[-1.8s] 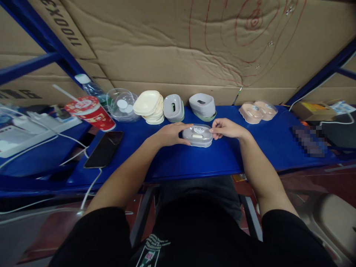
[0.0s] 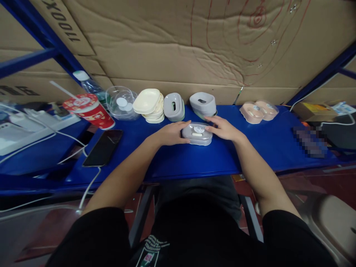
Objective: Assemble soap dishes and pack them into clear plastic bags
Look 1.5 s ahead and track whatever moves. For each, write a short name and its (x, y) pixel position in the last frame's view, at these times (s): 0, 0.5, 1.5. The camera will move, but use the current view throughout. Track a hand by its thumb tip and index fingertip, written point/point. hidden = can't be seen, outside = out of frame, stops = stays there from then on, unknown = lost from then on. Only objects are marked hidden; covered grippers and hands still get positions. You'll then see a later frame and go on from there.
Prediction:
right hand: (203, 130)/(201, 121) (203, 146)/(197, 117) (209, 140)/(204, 122)

